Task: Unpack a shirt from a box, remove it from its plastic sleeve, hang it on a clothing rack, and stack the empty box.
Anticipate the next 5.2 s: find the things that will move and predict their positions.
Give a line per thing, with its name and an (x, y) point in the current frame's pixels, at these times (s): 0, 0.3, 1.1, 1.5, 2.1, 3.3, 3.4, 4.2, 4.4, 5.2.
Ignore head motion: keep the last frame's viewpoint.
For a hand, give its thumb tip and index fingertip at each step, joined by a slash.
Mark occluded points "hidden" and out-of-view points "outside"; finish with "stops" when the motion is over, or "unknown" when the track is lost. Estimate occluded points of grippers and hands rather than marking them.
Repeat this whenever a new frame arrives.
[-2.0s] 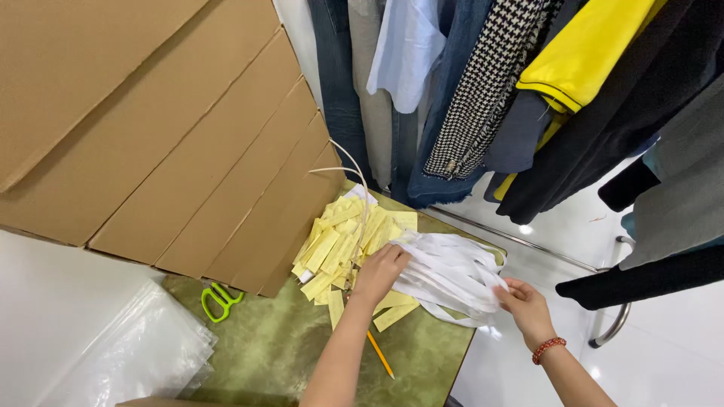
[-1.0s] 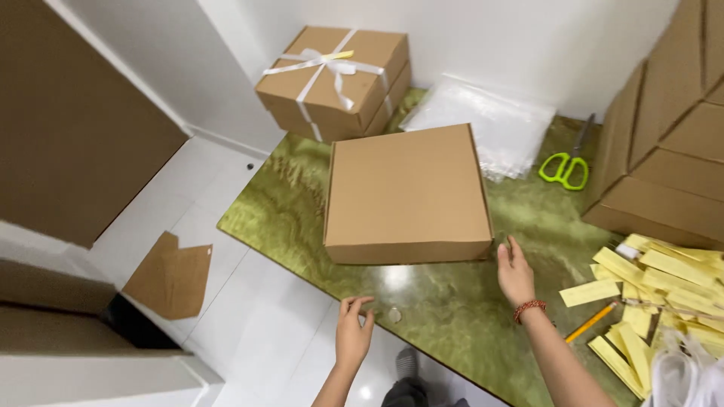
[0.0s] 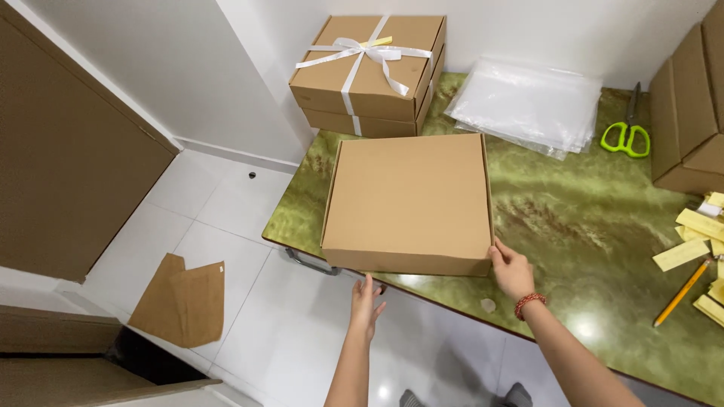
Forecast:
cardboard mailer box: (409, 203) (404, 211) (400, 212) (402, 194) (399, 159) stops
clear plastic sleeve: hidden hidden hidden (383, 183) (399, 188) (395, 193) (393, 186) (393, 155) (390, 161) (374, 258)
dark gray shirt: hidden hidden hidden (393, 171) (393, 171) (393, 171) (393, 171) (392, 164) (392, 162) (388, 200)
left hand: (367, 276)/(358, 280) (351, 269)/(342, 279) (302, 238)/(306, 223) (325, 123)/(304, 107) (364, 174)/(349, 160) (335, 210)/(334, 177) (337, 201)/(321, 161) (328, 148)/(308, 138) (318, 144)/(304, 132) (304, 262)/(298, 237)
right hand: (492, 248)/(493, 240) (484, 253)/(487, 242) (479, 233)/(481, 234) (466, 167)/(481, 143) (452, 88)/(457, 69) (453, 212)/(445, 185) (459, 200)/(448, 180) (455, 152)/(473, 128) (460, 143)/(472, 123) (460, 273)/(477, 257)

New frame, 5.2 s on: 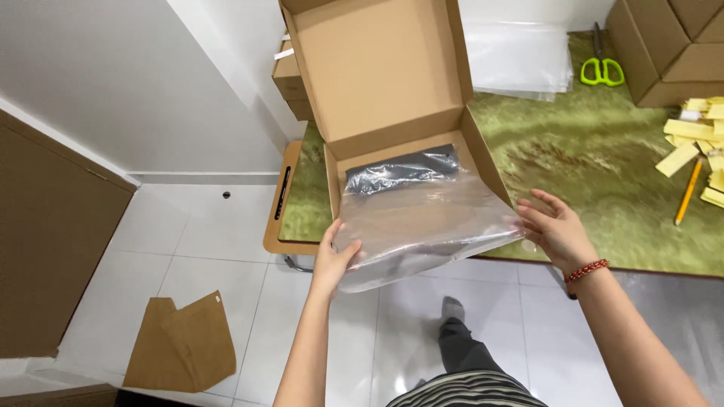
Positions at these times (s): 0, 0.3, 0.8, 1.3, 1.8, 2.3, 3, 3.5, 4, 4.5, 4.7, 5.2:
clear plastic sleeve: (421, 224) (425, 249) (424, 244) (422, 248) (423, 246) (432, 245) (440, 249) (438, 247) stops
left hand: (359, 240)/(339, 220) (367, 289)/(339, 267) (374, 320)/(377, 328) (490, 318)/(487, 321) (515, 317)/(515, 333) (382, 329)/(381, 342) (386, 313)/(383, 322) (484, 319)/(484, 303) (476, 314)/(490, 303) (484, 312)/(481, 298) (492, 315)/(487, 302) (497, 306)/(505, 298)
right hand: (522, 209)/(529, 193) (523, 285)/(520, 285) (523, 310)/(523, 320) (523, 320)/(523, 333) (528, 317)/(521, 334) (547, 314)/(550, 336) (563, 288)/(561, 303) (573, 279)/(571, 299) (572, 273)/(570, 292) (569, 275)/(566, 292) (567, 278)/(564, 298) (564, 279)/(561, 297)

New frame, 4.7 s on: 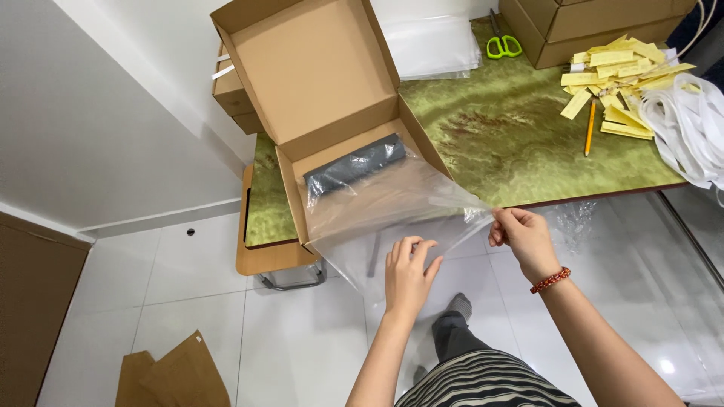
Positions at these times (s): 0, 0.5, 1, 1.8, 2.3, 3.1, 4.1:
clear plastic sleeve: (387, 217) (385, 212) (384, 211) (382, 214) (384, 214) (391, 213) (400, 204)
left hand: (439, 259)/(432, 249) (440, 249)/(443, 239) (452, 243)/(460, 231) (449, 243)/(452, 229) (444, 238)/(457, 224) (335, 228)/(324, 232) (367, 228)/(355, 224)
right hand: (493, 212)/(494, 229) (490, 212)/(490, 228) (485, 216)/(485, 234) (483, 216)/(481, 232) (482, 217)/(479, 231) (402, 253)/(400, 231) (386, 177)/(384, 178)

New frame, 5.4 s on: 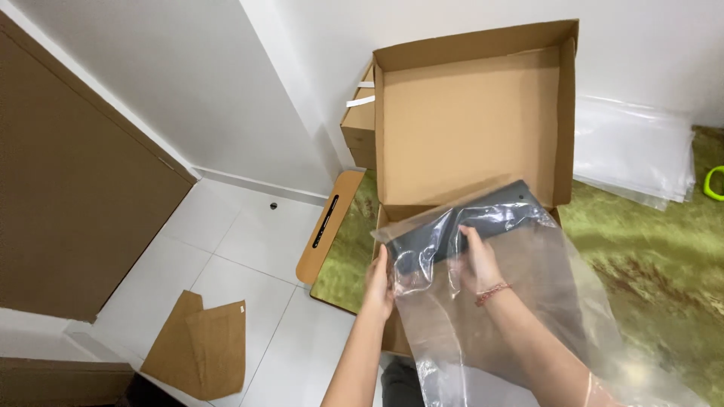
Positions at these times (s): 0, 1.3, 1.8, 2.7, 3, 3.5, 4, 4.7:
clear plastic sleeve: (492, 305) (507, 268) (477, 287) (474, 265) (461, 250) (446, 249) (461, 240) (461, 240)
dark gray shirt: (462, 228) (500, 226) (498, 272) (544, 261) (584, 246) (647, 278) (653, 279) outside
left hand: (386, 241)/(387, 252) (351, 207)/(359, 211) (326, 220)/(326, 215) (366, 138)/(364, 155) (354, 138)/(354, 152) (344, 147)/(346, 159) (447, 198)/(441, 181) outside
right hand: (456, 226)/(459, 235) (493, 218)/(496, 207) (495, 261)/(500, 251) (543, 252)/(537, 246) (578, 240)/(570, 235) (635, 275)/(627, 267) (652, 272)/(648, 259) outside

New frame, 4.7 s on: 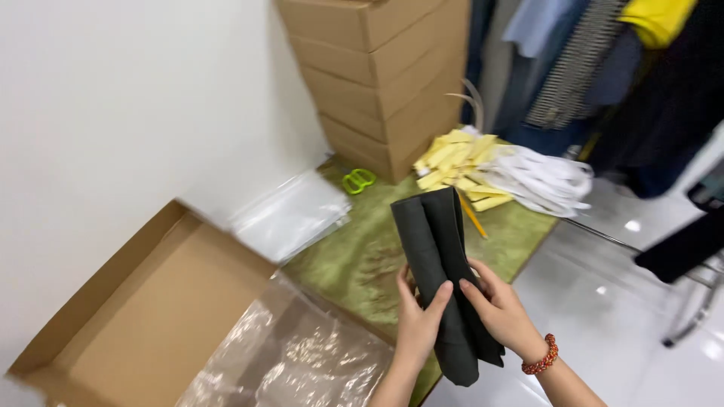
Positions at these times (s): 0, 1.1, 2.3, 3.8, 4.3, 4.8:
dark gray shirt: (447, 283) outside outside outside outside outside
left hand: (446, 284)/(416, 261) outside outside outside outside outside
right hand: (462, 283)/(454, 262) outside outside outside outside outside

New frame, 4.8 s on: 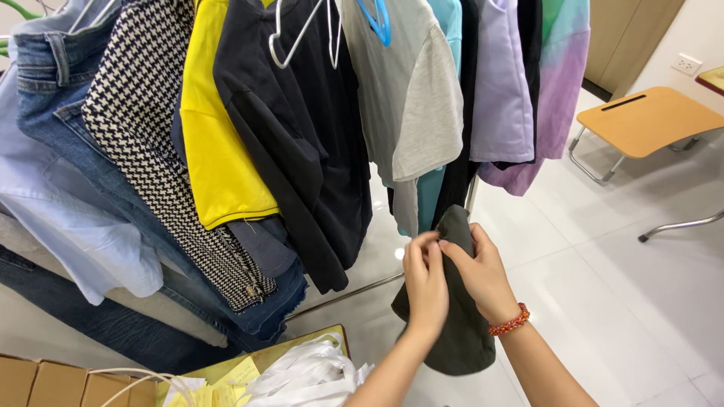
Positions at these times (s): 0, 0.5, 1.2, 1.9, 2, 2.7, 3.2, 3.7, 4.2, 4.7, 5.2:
dark gray shirt: (452, 300) (442, 286) (441, 286) (449, 284) (452, 277) (411, 225) (351, 226) (365, 219) stops
white wire hanger: (335, 28) (335, 28) (335, 28) (335, 28) (335, 28) (335, 28) (335, 28) (335, 28) outside outside outside
left hand: (434, 244)/(438, 235) (443, 235)/(442, 226) (447, 250)/(445, 229) (448, 247)/(440, 233) (439, 238)/(440, 230) (352, 116)/(360, 121) (346, 123)/(348, 135) (344, 130)/(349, 138) (355, 132)/(358, 134) (348, 130)/(350, 133) (349, 133)/(352, 138)
right hand: (447, 242)/(450, 240) (454, 245)/(456, 220) (459, 224)/(462, 207) (458, 198)/(461, 190) (461, 194)/(464, 183) (440, 159)/(441, 133) (363, 24)/outside (341, 10)/outside (359, 41)/(361, 38) (368, 47)/(370, 41) (362, 29)/(362, 27)

